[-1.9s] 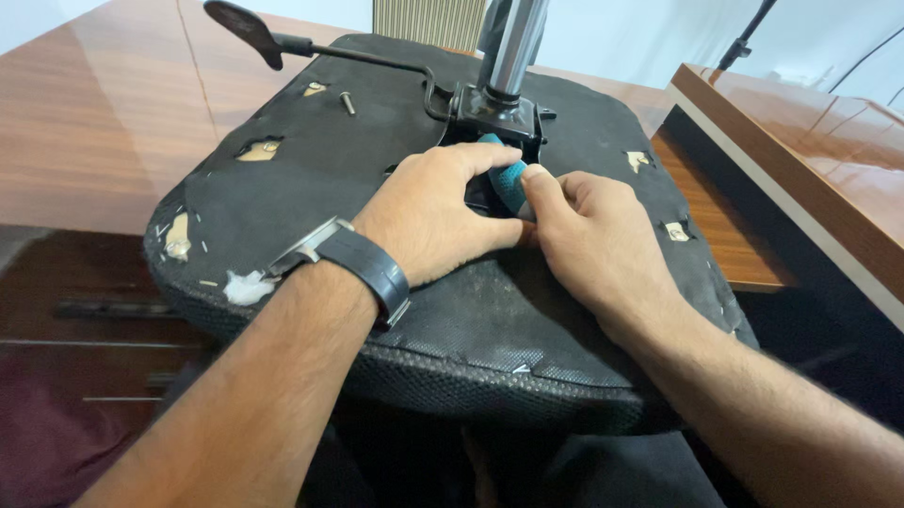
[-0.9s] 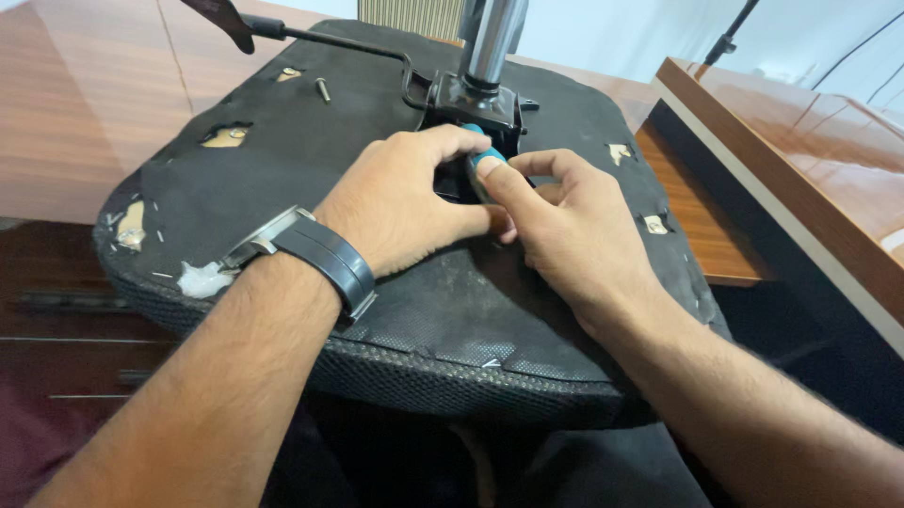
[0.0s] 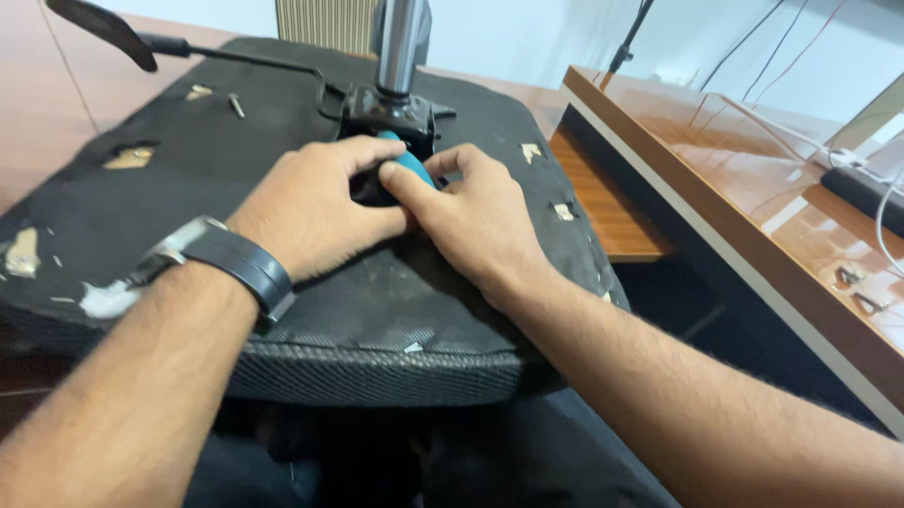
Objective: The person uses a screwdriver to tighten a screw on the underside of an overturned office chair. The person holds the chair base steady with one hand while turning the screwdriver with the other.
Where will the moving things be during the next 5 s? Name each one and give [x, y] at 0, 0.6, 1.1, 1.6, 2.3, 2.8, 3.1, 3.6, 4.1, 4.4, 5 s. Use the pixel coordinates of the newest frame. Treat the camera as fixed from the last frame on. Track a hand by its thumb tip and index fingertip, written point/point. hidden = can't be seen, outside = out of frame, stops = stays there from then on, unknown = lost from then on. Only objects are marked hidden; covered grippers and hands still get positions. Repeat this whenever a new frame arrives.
teal and gray screwdriver: [408, 164] [408, 167] [408, 165] [385, 176] [399, 168] [397, 170] [403, 171] [404, 168] [402, 170] [393, 171] [393, 170]
left hand: [406, 217]/[401, 142] [406, 220]/[399, 145] [400, 217]/[398, 143] [418, 226]/[408, 154] [398, 223]/[394, 140] [405, 222]/[396, 144] [396, 226]/[395, 149] [402, 225]/[390, 150] [407, 227]/[384, 146] [403, 223]/[393, 152] [394, 225]/[381, 144]
right hand: [390, 172]/[433, 173] [384, 177]/[433, 183] [393, 179]/[436, 174] [386, 164]/[416, 207] [380, 183]/[419, 209] [397, 181]/[414, 222] [388, 187]/[422, 202] [403, 187]/[420, 193] [400, 185]/[443, 232] [400, 163]/[426, 227] [369, 189]/[459, 138]

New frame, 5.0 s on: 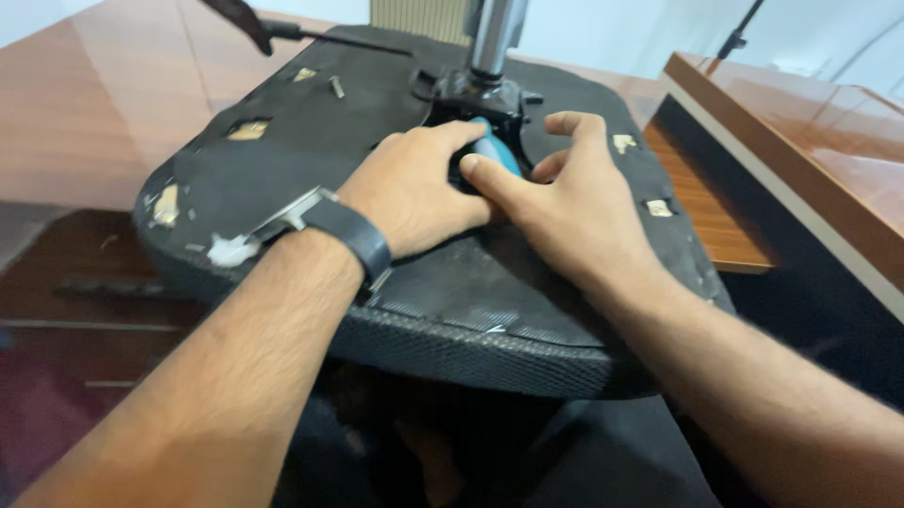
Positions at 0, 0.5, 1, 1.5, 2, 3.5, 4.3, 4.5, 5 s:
teal and gray screwdriver: [494, 151] [493, 154] [493, 152] [483, 150] [472, 160] [482, 134] stops
left hand: [490, 206]/[482, 125] [494, 209]/[490, 128] [493, 208]/[491, 145] [494, 212]/[480, 167] [489, 189]/[484, 151] [502, 193]/[467, 109] [508, 208]/[474, 122] [499, 207]/[478, 121] [500, 203]/[480, 114]
right hand: [472, 168]/[563, 121] [480, 172]/[519, 162] [486, 173]/[516, 168] [481, 164]/[514, 163] [469, 144]/[486, 181] [480, 143]/[496, 164] [490, 142]/[491, 173] [475, 156]/[507, 150] [471, 150]/[507, 148]

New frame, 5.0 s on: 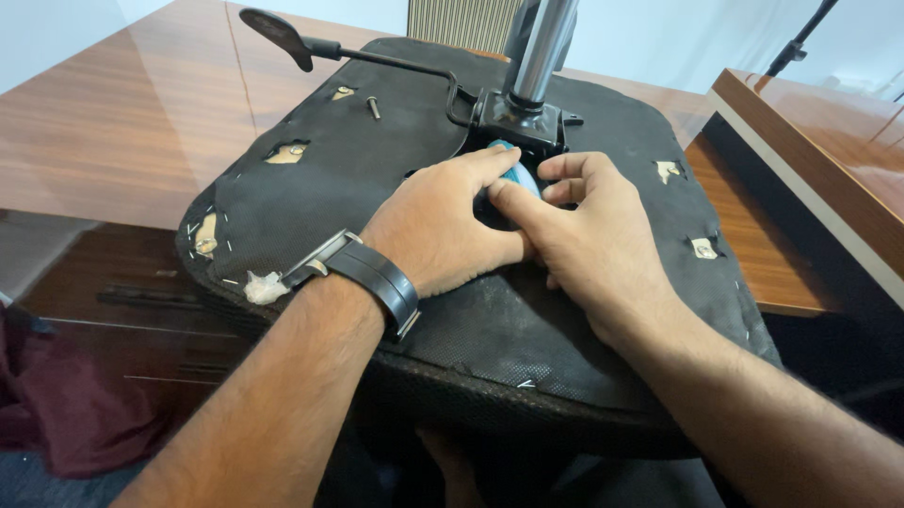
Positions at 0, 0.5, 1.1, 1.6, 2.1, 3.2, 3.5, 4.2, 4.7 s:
left hand: [527, 240]/[511, 145] [523, 244]/[511, 173] [519, 245]/[509, 157] [539, 239]/[512, 147] [527, 246]/[510, 153] [511, 242]/[516, 150] [533, 250]/[514, 153] [531, 251]/[516, 158] [530, 247]/[526, 152]
right hand: [500, 186]/[537, 181] [521, 180]/[533, 180] [521, 207]/[539, 193] [525, 175]/[538, 187] [531, 188]/[532, 214] [502, 201]/[554, 179] [523, 181]/[538, 205] [522, 181]/[545, 195] [521, 191]/[545, 211]

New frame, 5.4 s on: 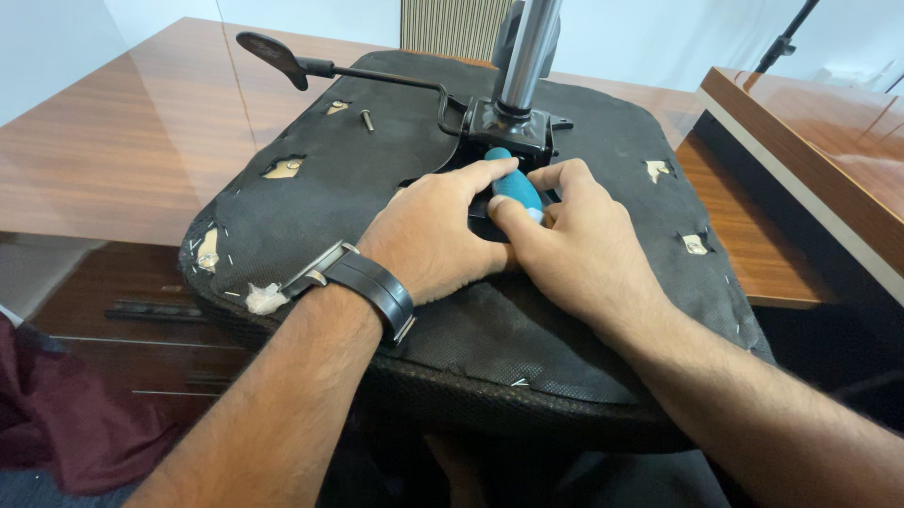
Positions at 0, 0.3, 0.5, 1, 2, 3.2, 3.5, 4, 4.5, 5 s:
right hand: [503, 206]/[545, 188] [507, 192]/[531, 206] [492, 207]/[542, 193] [493, 197]/[539, 191] [501, 199]/[543, 185] [502, 200]/[545, 194] [499, 199]/[544, 191] stops

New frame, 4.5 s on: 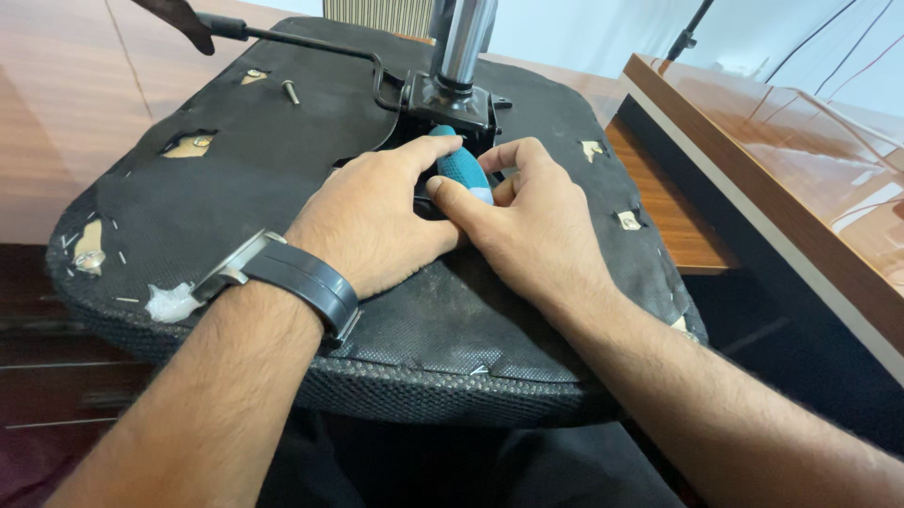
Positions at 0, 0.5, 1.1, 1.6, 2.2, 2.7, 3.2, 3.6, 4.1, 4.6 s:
right hand: [438, 185]/[489, 168] [439, 182]/[489, 168] [438, 187]/[489, 172] [446, 182]/[519, 150] [445, 191]/[499, 181] [449, 184]/[485, 215] [453, 170]/[482, 211] [466, 161]/[483, 219] [454, 177]/[480, 180] [457, 185]/[495, 171]

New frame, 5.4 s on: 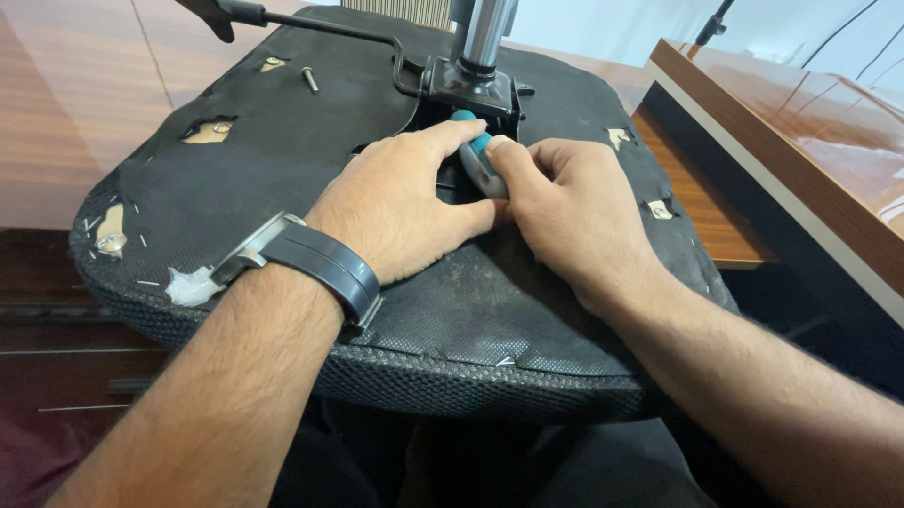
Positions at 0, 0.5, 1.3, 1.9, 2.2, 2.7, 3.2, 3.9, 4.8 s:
left hand: [494, 211]/[481, 113] [510, 213]/[483, 122] [492, 212]/[490, 128] [500, 212]/[478, 123] [484, 218]/[479, 120] [489, 217]/[476, 113] [495, 208]/[481, 127] [475, 221]/[470, 117] [469, 219]/[466, 119]
right hand: [502, 146]/[501, 201] [521, 140]/[514, 197] [474, 152]/[523, 152] [498, 144]/[503, 200] [467, 164]/[520, 161] [473, 154]/[530, 156] [486, 153]/[517, 192] [473, 174]/[523, 150] [472, 181]/[510, 147]

